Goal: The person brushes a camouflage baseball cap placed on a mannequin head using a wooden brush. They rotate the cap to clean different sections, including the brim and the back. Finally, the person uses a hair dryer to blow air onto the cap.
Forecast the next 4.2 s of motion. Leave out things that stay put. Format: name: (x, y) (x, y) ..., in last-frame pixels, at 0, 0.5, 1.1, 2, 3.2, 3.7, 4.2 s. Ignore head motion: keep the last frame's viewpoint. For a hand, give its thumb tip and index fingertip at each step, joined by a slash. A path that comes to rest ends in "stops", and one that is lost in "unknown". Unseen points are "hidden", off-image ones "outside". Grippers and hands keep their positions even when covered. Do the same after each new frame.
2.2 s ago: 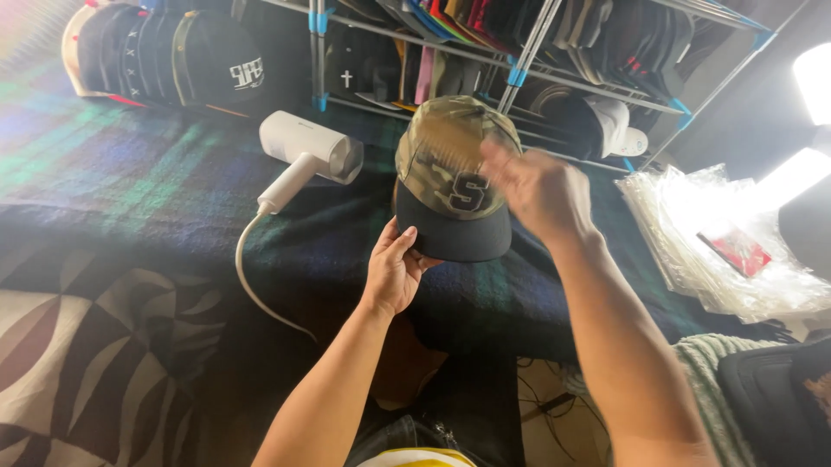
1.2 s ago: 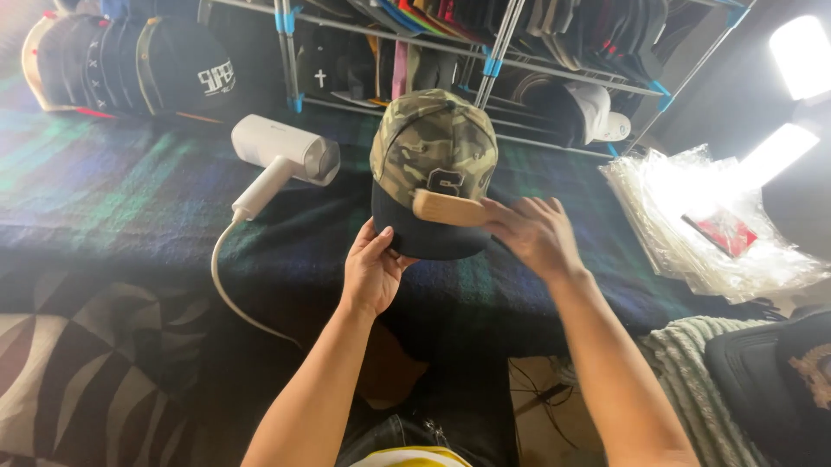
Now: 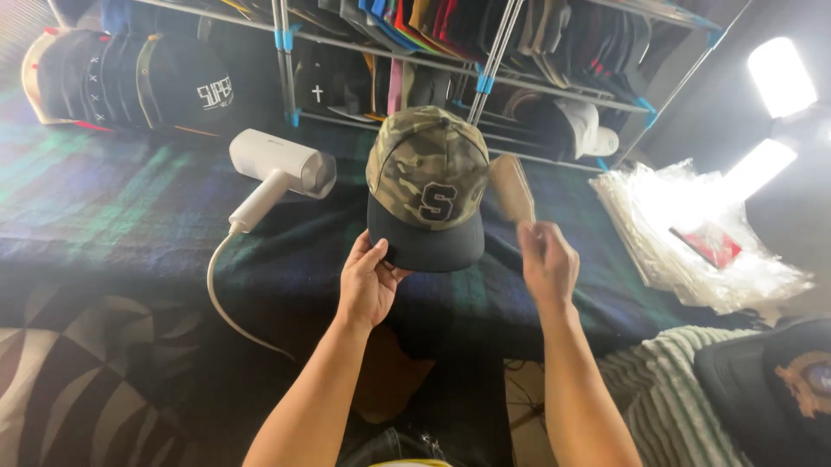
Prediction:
wooden brush: (515, 198) (497, 176) (431, 186) (374, 163) (352, 174) (338, 222) (335, 223)
left hand: (382, 242)/(382, 225) (385, 242)/(385, 226) (445, 239)/(416, 199) (371, 188)/(359, 168) (344, 185)/(349, 183) (338, 223)/(327, 233) (380, 231)/(365, 232)
right hand: (524, 228)/(530, 231) (515, 203)/(514, 211) (437, 239)/(445, 216) (476, 228)/(485, 210) (477, 235)/(489, 215) (488, 234)/(490, 225) (480, 251)/(478, 251)

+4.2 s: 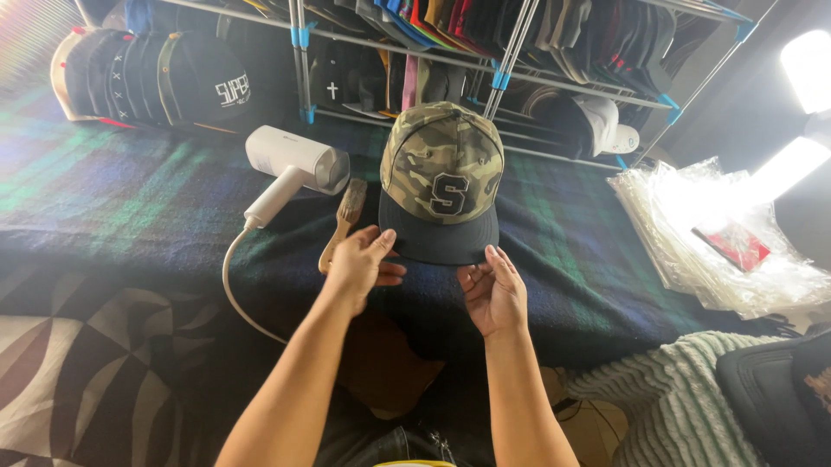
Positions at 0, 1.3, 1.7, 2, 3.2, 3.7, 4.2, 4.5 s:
camouflage baseball cap: (441, 180) (446, 154) (454, 135) (466, 128) (465, 133) (457, 118) (454, 117) (452, 125)
left hand: (389, 230)/(375, 232) (390, 191)/(395, 193) (391, 206)/(392, 200) (360, 184)/(365, 168) (397, 106)/(406, 98) (394, 106)/(401, 115) (427, 131)/(395, 121) (438, 153)/(390, 127)
right hand: (491, 250)/(488, 250) (507, 211)/(500, 214) (504, 216)/(502, 203) (551, 254)/(553, 260) (513, 114)/(510, 106) (516, 106)/(507, 108) (494, 138)/(513, 135) (467, 158)/(505, 143)

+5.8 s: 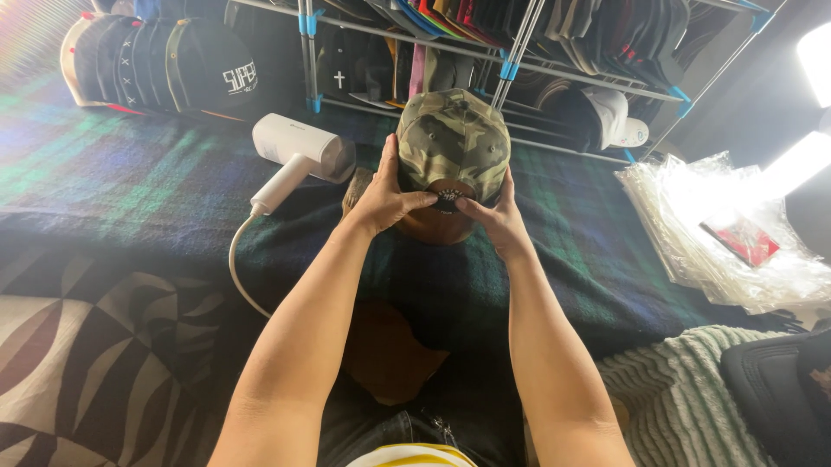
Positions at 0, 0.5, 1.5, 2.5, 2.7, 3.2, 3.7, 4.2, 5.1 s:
wooden brush: (353, 198) (352, 198) (417, 86) (359, 173) (366, 184) (400, 86) (365, 195) (400, 192) (476, 119)
left hand: (436, 201)/(390, 134) (359, 203)/(337, 186) (408, 109)/(406, 90) (374, 192)/(358, 178) (376, 196)/(364, 182) (394, 123)/(394, 118) (367, 209)/(367, 205) (425, 223)/(405, 209) (463, 164)/(468, 135)
right hand: (442, 197)/(501, 154) (453, 218)/(489, 184) (465, 208)/(491, 188) (468, 209)/(492, 192) stops

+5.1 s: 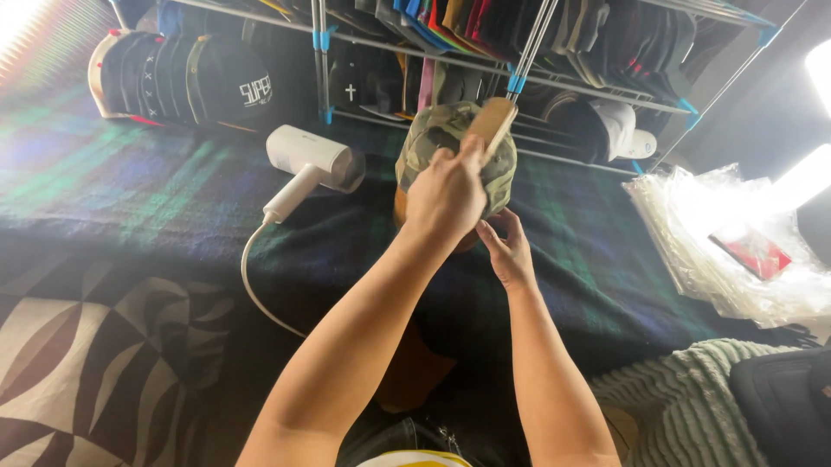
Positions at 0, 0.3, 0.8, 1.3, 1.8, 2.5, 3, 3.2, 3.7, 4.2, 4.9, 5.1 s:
wooden brush: (486, 134) (383, 198) (477, 126) (377, 166) (392, 203) (355, 155) (495, 190) (518, 121) (444, 185) (493, 201) (487, 173) (523, 212)
left hand: (472, 176)/(478, 148) (385, 220)/(379, 209) (461, 159)/(464, 134) (373, 191)/(372, 179) (404, 216)/(393, 199) (357, 180)/(333, 162) (444, 238)/(434, 211) (435, 217)/(408, 172) (436, 209)/(395, 167) (434, 209)/(409, 170) stops
right hand: (475, 220)/(495, 205) (480, 220)/(499, 206) (476, 220)/(498, 206) (478, 223)/(500, 209) (482, 223)/(501, 209) (502, 228)/(518, 218) (502, 229)/(501, 217) (530, 142)/(533, 139) (459, 211)/(471, 212) (485, 227)/(470, 242) (479, 211)/(485, 201) (520, 252)/(525, 233)

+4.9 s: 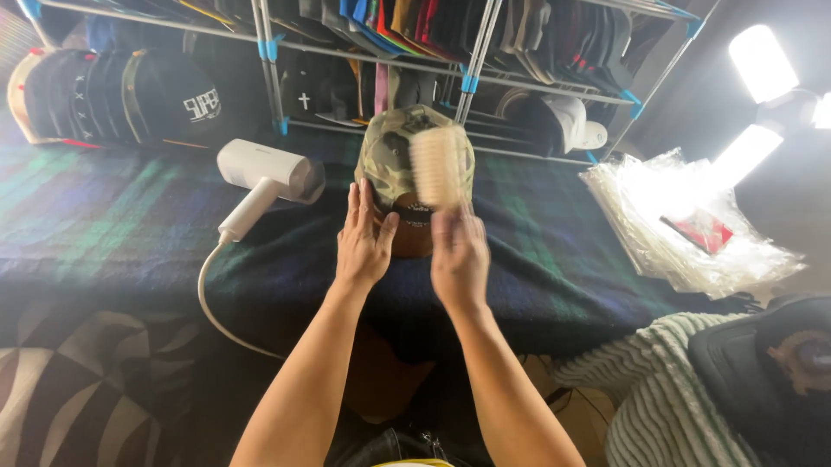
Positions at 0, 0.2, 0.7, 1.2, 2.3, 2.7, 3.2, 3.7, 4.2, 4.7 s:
wooden brush: (443, 175) (484, 210) (490, 175) (488, 145) (474, 225) (486, 153) (480, 179) (500, 159) (466, 236) (458, 170)
left hand: (397, 215)/(365, 178) (396, 217)/(361, 178) (400, 217)/(370, 176) (405, 223)/(378, 180) (389, 222)/(394, 194) (388, 225)/(393, 194) stops
right hand: (438, 214)/(443, 203) (484, 250)/(487, 231) (501, 177)/(500, 178) (500, 165)/(490, 168) (471, 254)/(483, 226) (505, 175)/(502, 160) (485, 204)/(476, 182) (485, 205)/(485, 181) (459, 252)/(476, 237) (467, 212)/(472, 188)

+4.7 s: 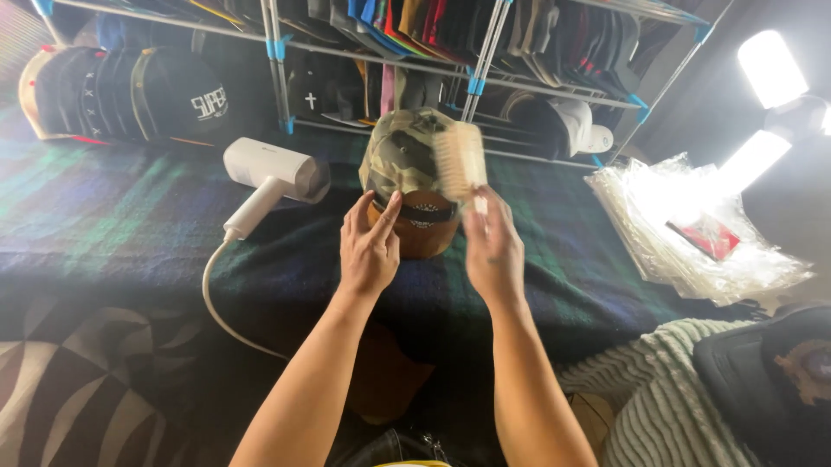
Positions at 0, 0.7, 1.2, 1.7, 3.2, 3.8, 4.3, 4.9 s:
wooden brush: (464, 171) (488, 174) (485, 177) (520, 197) (464, 182) (442, 128) (398, 217) (439, 240)
left hand: (387, 226)/(399, 193) (387, 225)/(399, 192) (388, 225)/(398, 192) (387, 224)/(399, 191) (373, 225)/(377, 195) (355, 223)/(361, 208) (305, 212)/(315, 208) (317, 205)/(332, 206)
right hand: (472, 213)/(478, 189) (494, 159)/(493, 174) (491, 186)/(485, 183) (524, 223)/(530, 210) (466, 223)/(470, 200) (458, 166)/(458, 134) (426, 247)/(419, 223) (465, 266)/(459, 253)

